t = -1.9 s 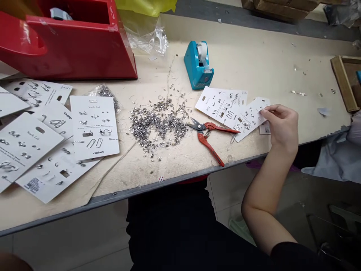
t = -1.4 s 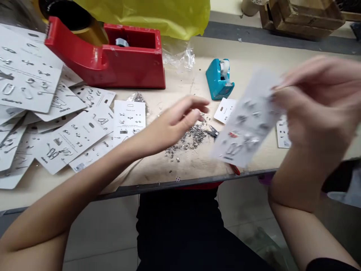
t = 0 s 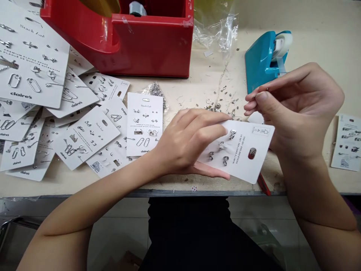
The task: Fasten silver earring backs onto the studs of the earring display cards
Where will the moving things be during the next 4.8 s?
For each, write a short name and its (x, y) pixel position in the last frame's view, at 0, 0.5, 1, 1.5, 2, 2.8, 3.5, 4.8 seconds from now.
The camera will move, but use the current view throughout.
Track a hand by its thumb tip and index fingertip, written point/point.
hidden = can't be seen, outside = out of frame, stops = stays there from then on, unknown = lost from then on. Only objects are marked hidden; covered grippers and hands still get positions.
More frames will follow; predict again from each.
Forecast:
white earring display card: (235, 149) (231, 136) (226, 128) (190, 113) (195, 119) (203, 124) stops
left hand: (231, 181)/(231, 136) (232, 175)/(224, 142) (226, 164)/(218, 140) (175, 81)/(206, 88) (186, 95)/(211, 92) (203, 118)/(204, 84) (214, 123)/(214, 97) (207, 129)/(197, 90)
right hand: (253, 95)/(266, 91) (252, 97)/(256, 90) (247, 100)/(254, 88) (233, 118)/(238, 112) (227, 132)/(223, 127) (217, 146)/(220, 147) (216, 146)/(223, 152) (216, 148)/(215, 152)

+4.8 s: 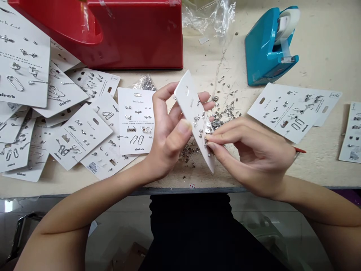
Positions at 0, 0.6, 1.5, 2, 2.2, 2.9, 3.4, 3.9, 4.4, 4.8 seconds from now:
white earring display card: (196, 120) (194, 105) (203, 88) (203, 85) (204, 86) (210, 86) (213, 87) (214, 87) (214, 87) (206, 93)
small silver hoop earring: (206, 139) (208, 130) (212, 116) (212, 118) (212, 119) (212, 119) (213, 123) (211, 123) (212, 122) (210, 117)
left hand: (196, 124)/(188, 81) (188, 113)/(176, 87) (209, 124)/(205, 117) (210, 128)/(206, 119) (214, 133)/(207, 120) (211, 123)/(210, 120) (215, 132)/(199, 129) (212, 131)/(201, 129) (207, 122)/(202, 127) (211, 122)/(209, 117)
right hand: (210, 144)/(209, 150) (211, 138)/(201, 130) (221, 118)/(215, 112) (221, 124)/(217, 116) (218, 126)/(215, 123) (217, 130)/(218, 127) (217, 131)/(219, 134) (215, 133)/(219, 136) (215, 132)/(219, 135) (219, 123)/(215, 121)

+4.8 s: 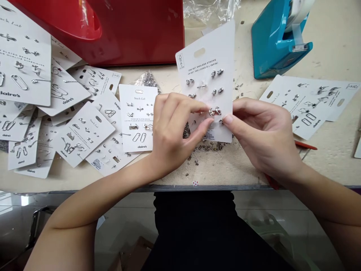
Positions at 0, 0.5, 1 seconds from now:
small silver hoop earring: (214, 112) (212, 115) (212, 120)
left hand: (215, 118)/(212, 112) (202, 115)/(201, 120) (204, 118)/(201, 121)
right hand: (224, 118)/(219, 117) (216, 124)/(214, 118) (215, 131)/(211, 122)

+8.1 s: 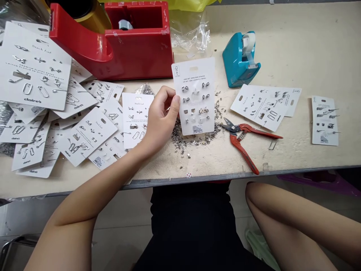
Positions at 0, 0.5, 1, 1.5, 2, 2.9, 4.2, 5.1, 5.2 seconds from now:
white earring display card: (195, 97) (203, 98) (214, 101) (218, 102) (222, 103) (222, 101) (217, 104) stops
left hand: (183, 97)/(178, 106) (187, 100)/(180, 113) (209, 120)/(203, 115) (210, 130)/(209, 108) (209, 133)/(208, 111) (212, 133)/(209, 113) (212, 135)/(210, 108) (212, 130)/(203, 119) (212, 131)/(207, 116)

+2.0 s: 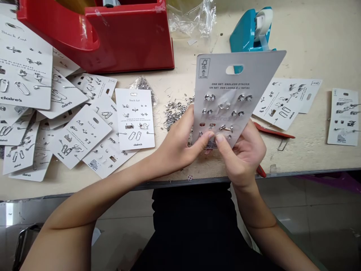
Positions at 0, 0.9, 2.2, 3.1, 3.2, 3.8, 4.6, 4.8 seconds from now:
white earring display card: (230, 100) (230, 97) (224, 102) (224, 101) (224, 104) (225, 108) (221, 105) (223, 105)
left hand: (214, 136)/(213, 109) (217, 136)/(214, 112) (217, 138)/(215, 106) (218, 133)/(206, 119) (218, 134)/(211, 116) (212, 133)/(214, 117) (214, 137)/(216, 110) (213, 136)/(216, 111)
right hand: (216, 136)/(218, 125) (213, 136)/(217, 121) (214, 136)/(216, 120) (212, 134)/(217, 119) (212, 133)/(217, 120) (210, 135)/(215, 121) (209, 135)/(217, 117) (208, 135)/(216, 120)

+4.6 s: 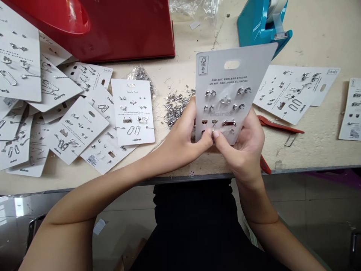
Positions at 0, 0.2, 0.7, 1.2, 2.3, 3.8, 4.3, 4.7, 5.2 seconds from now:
white earring display card: (228, 96) (230, 96) (224, 97) (227, 96) (226, 98) (230, 119) (230, 121) (229, 122) (223, 104)
left hand: (218, 131)/(221, 101) (217, 131)/(221, 103) (223, 129)/(223, 100) (225, 134)/(219, 105) (218, 135)/(220, 102) (213, 123)/(227, 113) (210, 129)/(225, 123) (209, 131)/(219, 126) (202, 109)/(194, 97)
right hand: (212, 130)/(223, 108) (212, 129)/(221, 112) (212, 128)/(220, 109) (213, 129)/(221, 106) (213, 130)/(219, 115) (218, 124)/(257, 77) (219, 125)/(235, 106) (217, 125)/(236, 111) (240, 120)/(263, 85)

